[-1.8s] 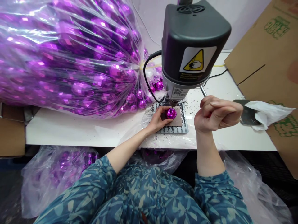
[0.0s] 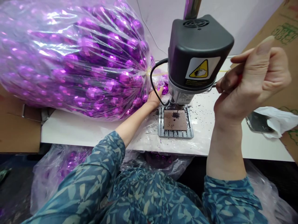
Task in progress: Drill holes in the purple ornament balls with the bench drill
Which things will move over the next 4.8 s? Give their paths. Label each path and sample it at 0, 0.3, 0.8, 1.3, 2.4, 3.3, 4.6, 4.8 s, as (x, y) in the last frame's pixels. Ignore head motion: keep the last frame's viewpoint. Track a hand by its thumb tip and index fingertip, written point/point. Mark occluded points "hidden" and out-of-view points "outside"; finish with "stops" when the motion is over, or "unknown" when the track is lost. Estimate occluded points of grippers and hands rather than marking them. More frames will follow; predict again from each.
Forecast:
purple ornament ball: hidden (152, 103) (163, 113) (171, 114) (176, 118) (175, 117) hidden hidden
drill feed lever with red handle: (235, 81) (235, 81) (234, 81) (234, 83) (223, 103) (233, 86) (235, 79) (235, 79)
left hand: (165, 94)/(164, 90) (157, 106)/(153, 98) (160, 107)/(164, 111) (173, 117)/(170, 109) (179, 123)/(175, 113) (178, 122)/(173, 113) (171, 92)/(170, 89) (163, 97)/(164, 91)
right hand: (269, 37)/(231, 64) (267, 39)/(230, 64) (267, 41)/(231, 65) (286, 41)/(235, 65) (257, 90)/(226, 95) (283, 52)/(232, 70) (267, 41)/(230, 62) (269, 38)/(232, 64)

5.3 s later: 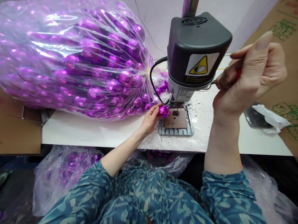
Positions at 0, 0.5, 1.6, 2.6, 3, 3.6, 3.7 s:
purple ornament ball: (164, 111) (172, 112) (176, 115) (176, 115) (168, 153) hidden hidden
drill feed lever with red handle: (234, 76) (234, 78) (224, 98) (224, 100) (233, 79) stops
left hand: (158, 106)/(162, 104) (172, 113)/(169, 106) (178, 121)/(174, 111) (179, 120)/(174, 111) (169, 161)/(176, 155) (157, 103)/(164, 97) (156, 102)/(163, 97)
right hand: (264, 35)/(231, 61) (269, 33)/(233, 62) (255, 86)/(226, 91) (256, 84)/(226, 90) (277, 33)/(231, 63) (270, 36)/(234, 65) (268, 38)/(233, 65)

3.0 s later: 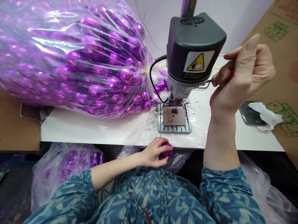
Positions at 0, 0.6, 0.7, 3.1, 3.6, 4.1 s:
large tied plastic bag of purple balls: (75, 59) (75, 59) (75, 59) (77, 63) (59, 59) (68, 61)
left hand: (168, 157)/(175, 150) (156, 101)/(163, 95) (156, 100)/(162, 96) (83, 86)/(65, 88) (96, 101)/(80, 95) (160, 121)/(157, 112)
right hand: (264, 34)/(226, 61) (259, 36)/(228, 63) (258, 38)/(228, 63) unknown

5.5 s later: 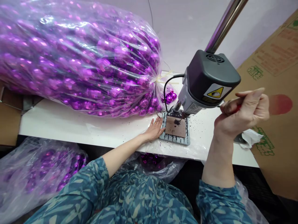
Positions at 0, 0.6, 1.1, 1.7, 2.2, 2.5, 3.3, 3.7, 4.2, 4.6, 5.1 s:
purple ornament ball: hidden hidden (169, 97) (168, 123) (174, 178) (172, 159) (168, 122) (166, 123) (170, 120) (172, 122) (175, 124)
left hand: (164, 128)/(163, 120) (169, 104)/(173, 101) (167, 103)/(172, 98) (168, 122)/(169, 118) (179, 186)/(180, 178) unknown
right hand: (264, 88)/(238, 99) (261, 90)/(237, 100) (260, 92)/(237, 101) (263, 90)/(237, 102) (265, 100)/(237, 102) (264, 98)/(235, 101) (265, 95)/(232, 100) (263, 96)/(234, 101) (261, 96)/(233, 100) stops

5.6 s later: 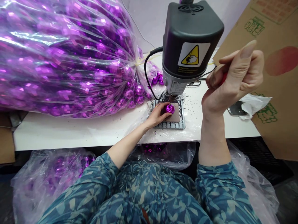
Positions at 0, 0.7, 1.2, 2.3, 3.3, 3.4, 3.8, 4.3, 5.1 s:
purple ornament ball: hidden hidden hidden hidden hidden hidden (148, 101) (157, 107) (169, 109)
drill feed lever with red handle: (221, 77) (212, 95) (207, 101) (224, 64) (225, 65) (225, 66) (225, 66) (224, 67) (224, 68)
left hand: (171, 113)/(170, 104) (171, 113)/(169, 104) (171, 113)/(169, 104) (151, 96)/(157, 91) (155, 93)/(157, 87) (153, 96)/(157, 90) (150, 105)/(150, 96) (155, 103)/(157, 99) (171, 115)/(169, 104)
right hand: (255, 48)/(221, 66) (236, 86)/(214, 89) (223, 100)/(206, 98) (258, 19)/(221, 51) (260, 25)/(224, 54) (260, 26)/(224, 54) (257, 27)/(222, 54) (256, 26)/(225, 54) (260, 29)/(224, 56)

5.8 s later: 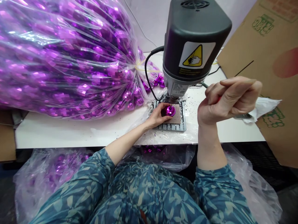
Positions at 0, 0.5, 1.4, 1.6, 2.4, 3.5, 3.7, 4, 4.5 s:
purple ornament ball: (170, 111) (170, 111) (154, 159) hidden hidden hidden hidden hidden hidden
drill feed lever with red handle: (217, 95) (209, 104) (232, 56) (233, 57) (233, 56) (232, 59) (233, 58) (232, 59) (220, 95)
left hand: (173, 118)/(170, 106) (173, 118)/(170, 106) (154, 143)/(160, 138) (148, 99)/(155, 95) (157, 99)/(160, 93) (167, 112)/(163, 105) (170, 115)/(167, 105) (173, 116)/(171, 105) (173, 116)/(170, 106)
right hand: (251, 79)/(219, 89) (229, 106)/(210, 101) (265, 4)/(235, 39) outside/(237, 39) outside/(236, 38) (268, 7)/(237, 42) (270, 3)/(237, 42) (270, 3)/(236, 42) (258, 77)/(220, 86)

